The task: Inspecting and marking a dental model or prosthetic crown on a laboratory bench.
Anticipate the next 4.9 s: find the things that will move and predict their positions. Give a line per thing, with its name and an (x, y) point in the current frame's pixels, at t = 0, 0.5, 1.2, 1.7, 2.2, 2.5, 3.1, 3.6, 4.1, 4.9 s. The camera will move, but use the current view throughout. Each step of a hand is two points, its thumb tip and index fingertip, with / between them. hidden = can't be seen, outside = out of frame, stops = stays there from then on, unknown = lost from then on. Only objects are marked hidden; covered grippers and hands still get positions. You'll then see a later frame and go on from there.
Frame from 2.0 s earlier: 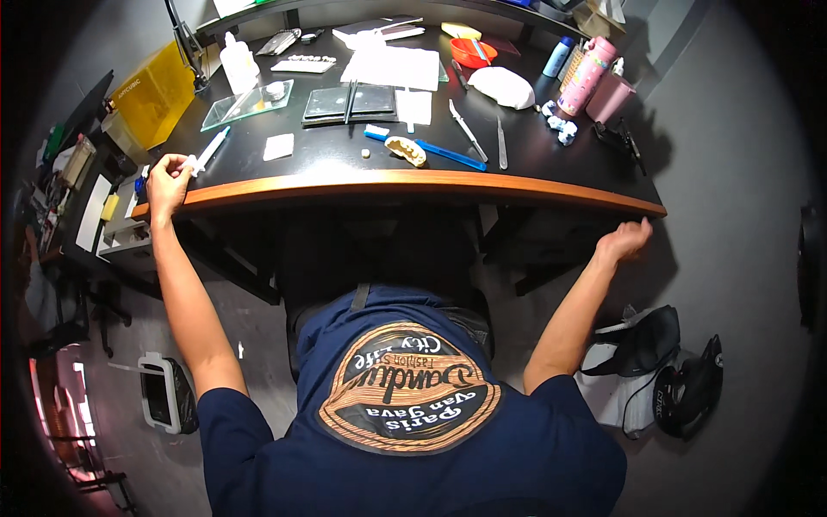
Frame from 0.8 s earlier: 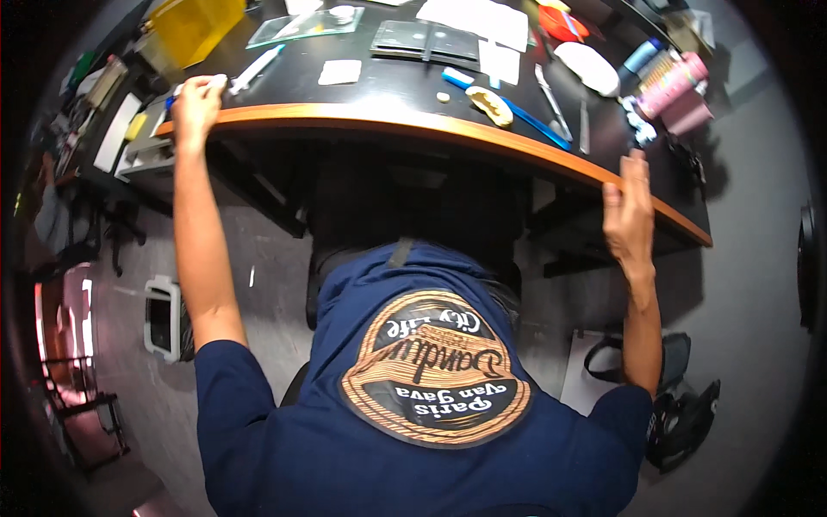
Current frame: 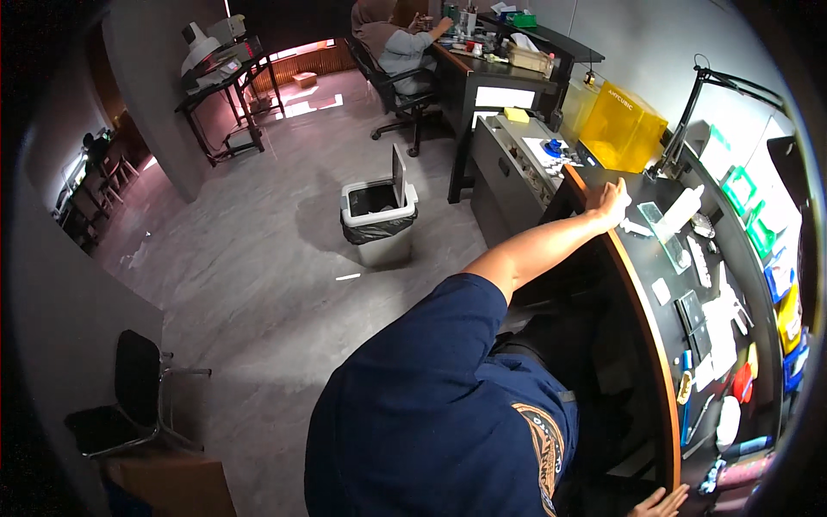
small white honeycomb firing tray piece: (625, 198) (628, 204) (628, 266) (645, 293) (653, 327) (631, 387) (632, 406) stops
left hand: (625, 189)/(619, 194) (630, 199)/(621, 200) (626, 270)/(625, 257) (644, 296)/(644, 289) (644, 334)/(656, 315) (621, 392)/(647, 371) (617, 406)/(644, 385) (615, 408)/(631, 397) stops
right hand: (666, 487)/(689, 485) (676, 499)/(697, 494) (661, 487)/(689, 487) (654, 488)/(688, 486) (684, 488)/(706, 474) (634, 422)/(652, 412) (627, 416)/(643, 408) stops

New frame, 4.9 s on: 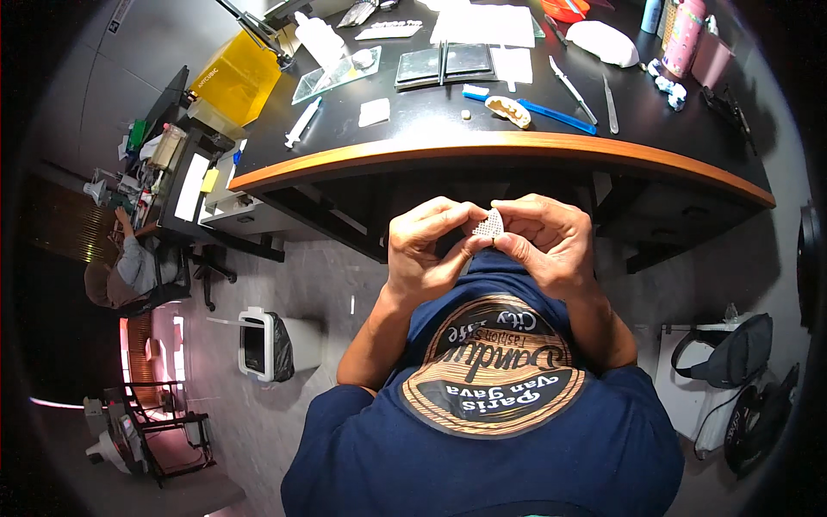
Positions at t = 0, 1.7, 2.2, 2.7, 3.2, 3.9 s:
small white honeycomb firing tray piece: (488, 225) (486, 229) (488, 226) (489, 229) (466, 208) (337, 151)
left hand: (486, 239)/(484, 212) (483, 238)/(479, 227) (483, 240)/(481, 212) (482, 241)/(485, 210) (463, 222)/(460, 195) (366, 169)/(346, 140)
right hand: (500, 236)/(494, 206) (501, 235)/(489, 223) (494, 242)/(495, 208) (492, 247)/(497, 213) (496, 232)/(499, 180) (571, 174)/(569, 157)

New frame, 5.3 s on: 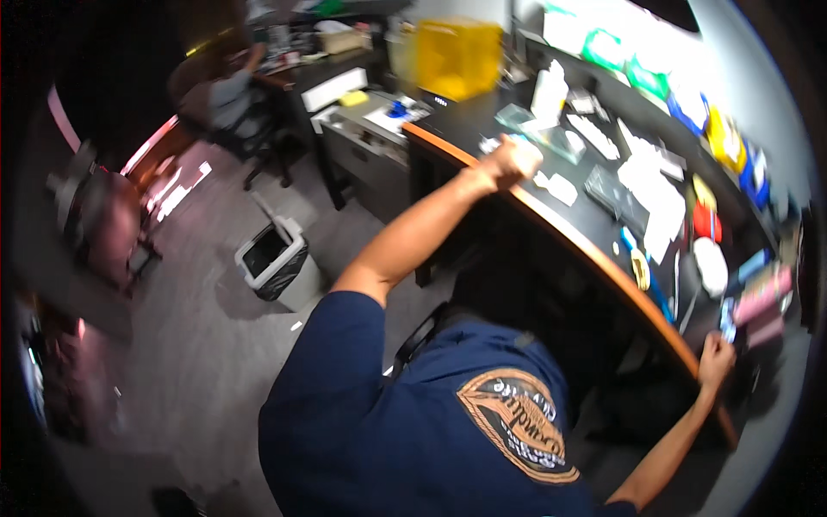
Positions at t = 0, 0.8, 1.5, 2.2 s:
left hand: (532, 158)/(527, 160) (504, 157)/(503, 153) (525, 181)/(519, 164) (534, 181)/(526, 168)
right hand: (712, 332)/(713, 335) (694, 351)/(695, 354) (704, 349)/(704, 370) (727, 256)/(728, 271)

